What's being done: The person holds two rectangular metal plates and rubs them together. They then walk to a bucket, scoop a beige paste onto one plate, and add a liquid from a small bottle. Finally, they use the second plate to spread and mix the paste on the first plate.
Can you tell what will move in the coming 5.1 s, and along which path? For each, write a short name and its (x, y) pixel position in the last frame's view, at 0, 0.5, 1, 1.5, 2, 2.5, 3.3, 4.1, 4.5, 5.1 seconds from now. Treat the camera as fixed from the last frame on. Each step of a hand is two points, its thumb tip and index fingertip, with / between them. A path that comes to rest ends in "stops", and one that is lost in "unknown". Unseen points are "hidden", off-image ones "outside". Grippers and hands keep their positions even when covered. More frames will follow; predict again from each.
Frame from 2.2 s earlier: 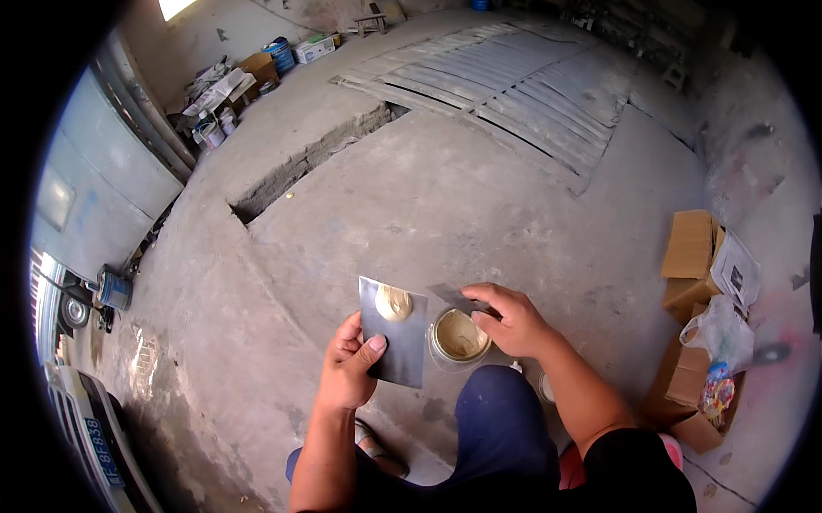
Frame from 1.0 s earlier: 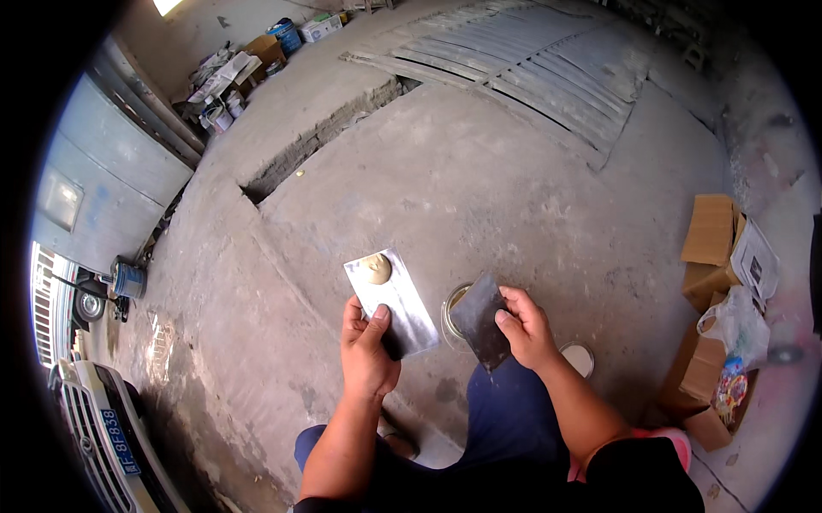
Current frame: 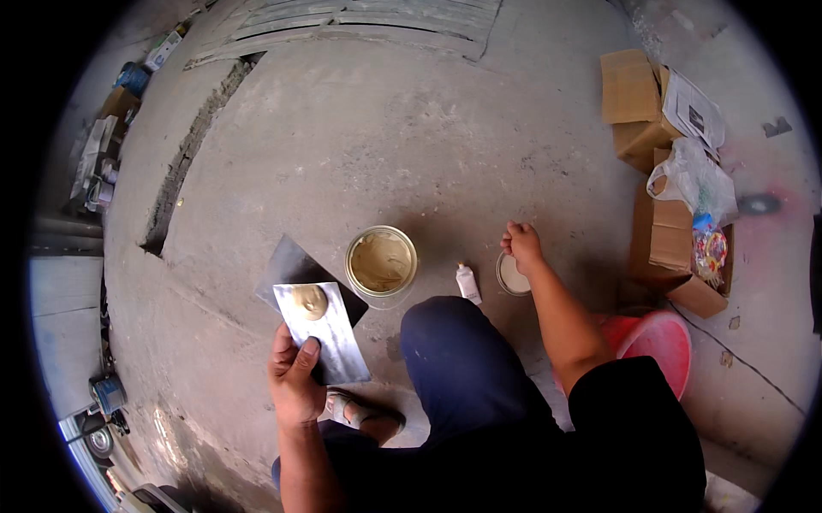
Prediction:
metal plate with beige paste: (322, 332) (290, 331) (261, 355) (259, 377) (262, 368) (273, 345) (275, 325) (282, 324) stops
dark metal scraper plate: (308, 278) (284, 293) (247, 318) (244, 343) (248, 334) (237, 312) (240, 296) (246, 293) stops
round white can lid: (516, 271) (524, 274) (413, 234) (375, 261) stops
small white hardener tube: (467, 283) (467, 283) (467, 283) (467, 283) (466, 275) (415, 238) (272, 345) (272, 349) (273, 346) (286, 342)
left hand: (314, 341)/(307, 309) (279, 339)/(269, 306) (256, 367)/(243, 341) (252, 388)/(239, 362) (253, 380)/(239, 353) (268, 353)/(257, 331) (272, 339)/(260, 318) (274, 336)/(263, 314) stops
right hand: (510, 225)/(507, 235) (538, 291)/(546, 294) (438, 271)/(429, 264) (412, 288)/(403, 280) (465, 284)/(475, 270) (431, 224)/(428, 203) (295, 304)/(286, 283) (291, 300)/(286, 298) (291, 301)/(289, 299) (299, 297)/(292, 297)

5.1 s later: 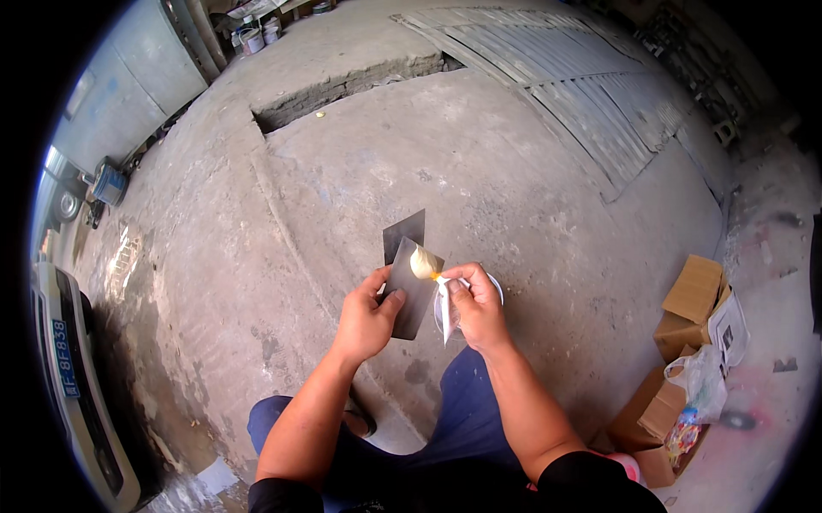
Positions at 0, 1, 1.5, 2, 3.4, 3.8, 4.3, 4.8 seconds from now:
metal plate with beige paste: (412, 287) (364, 299) (47, 235) hidden hidden hidden hidden hidden
dark metal scraper plate: (403, 241) (375, 257) (194, 130) hidden hidden hidden hidden hidden
small white hardener tube: (446, 307) (469, 296) (399, 278) hidden hidden hidden hidden hidden
left hand: (400, 293)/(399, 268) (351, 296)/(359, 274) unknown
right hand: (450, 281)/(444, 276) (464, 311)/(470, 308) (198, 98)/(255, 69) unknown

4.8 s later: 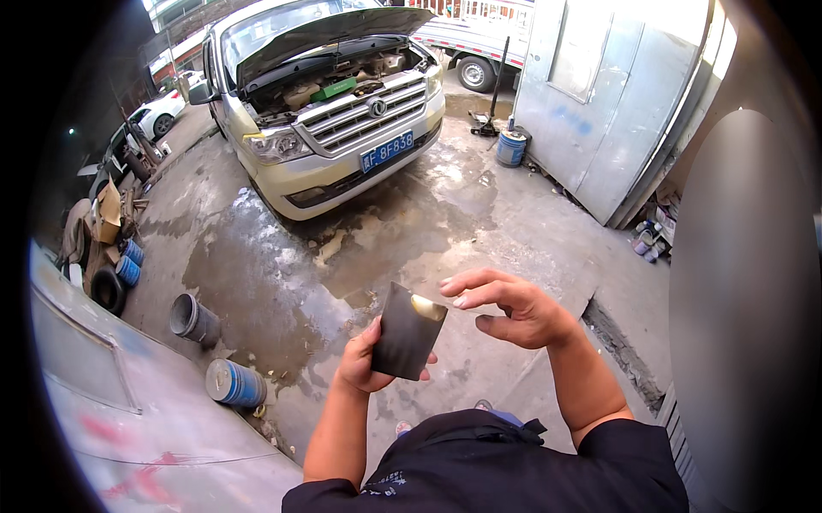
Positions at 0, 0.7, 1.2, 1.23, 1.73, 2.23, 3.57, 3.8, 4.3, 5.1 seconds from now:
metal plate with beige paste: (408, 333) (397, 301) (410, 343) (411, 343) (408, 313) (401, 305) (395, 310) (414, 345) (415, 301) (412, 305)
dark metal scraper plate: (442, 320) (420, 268) (424, 285) (427, 282) (456, 328) (449, 335) (428, 303) (426, 298) (452, 350) (431, 270)
left hand: (377, 317)/(416, 308) (379, 312)/(394, 286) (367, 321)/(420, 311) (368, 321)/(421, 310) (360, 305)/(399, 287) (370, 314)/(407, 287) (370, 311)/(393, 289) (375, 329)/(423, 320) (386, 317)/(412, 288) (389, 305)/(409, 283)
right hand: (481, 319)/(460, 298) (449, 310)/(426, 287) (468, 307)/(434, 299) (470, 304)/(439, 297) (466, 324)/(455, 298) (458, 327)/(449, 305) (460, 329)/(433, 314) (473, 323)/(440, 317) (463, 344)/(455, 317) (457, 305)/(438, 284)

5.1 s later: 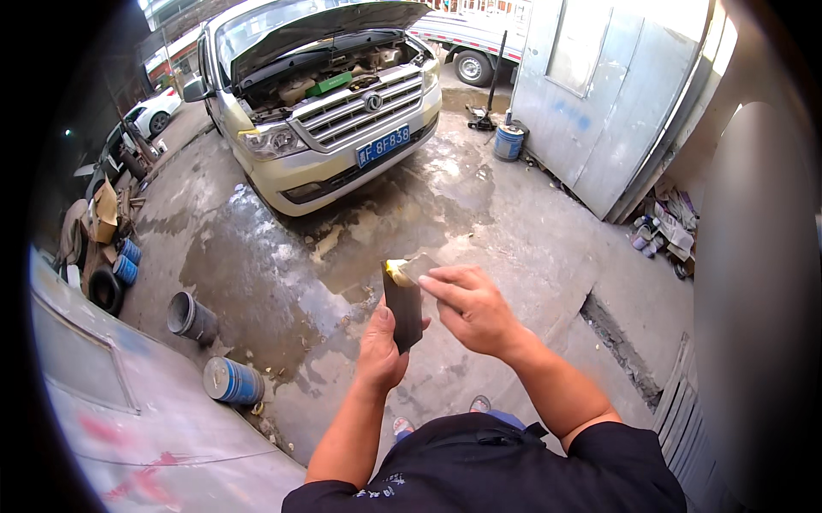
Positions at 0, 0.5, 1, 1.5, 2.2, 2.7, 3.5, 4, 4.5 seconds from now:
metal plate with beige paste: (403, 307) (397, 320) (402, 308) (398, 355) (381, 309) (403, 358) (412, 357) (408, 329) (411, 325)
dark metal scraper plate: (421, 271) (431, 291) (462, 335) (426, 329) (393, 302) (435, 294) (434, 315) (457, 349) (453, 340)
left hand: (379, 307)/(400, 283) (364, 308)/(400, 294) (370, 313)/(401, 285) (364, 337)/(410, 326) (374, 326)/(382, 295) (356, 341)/(408, 320) (371, 343)/(420, 327) (391, 330)/(393, 300) (398, 341)/(411, 310)
right hand: (448, 306)/(428, 284) (470, 317)/(437, 304) (480, 325)/(469, 296) (467, 339)/(443, 330) (435, 332)/(407, 313) (478, 316)/(456, 304) (469, 335)/(440, 330) (468, 344)/(453, 318) (461, 334)/(452, 310)

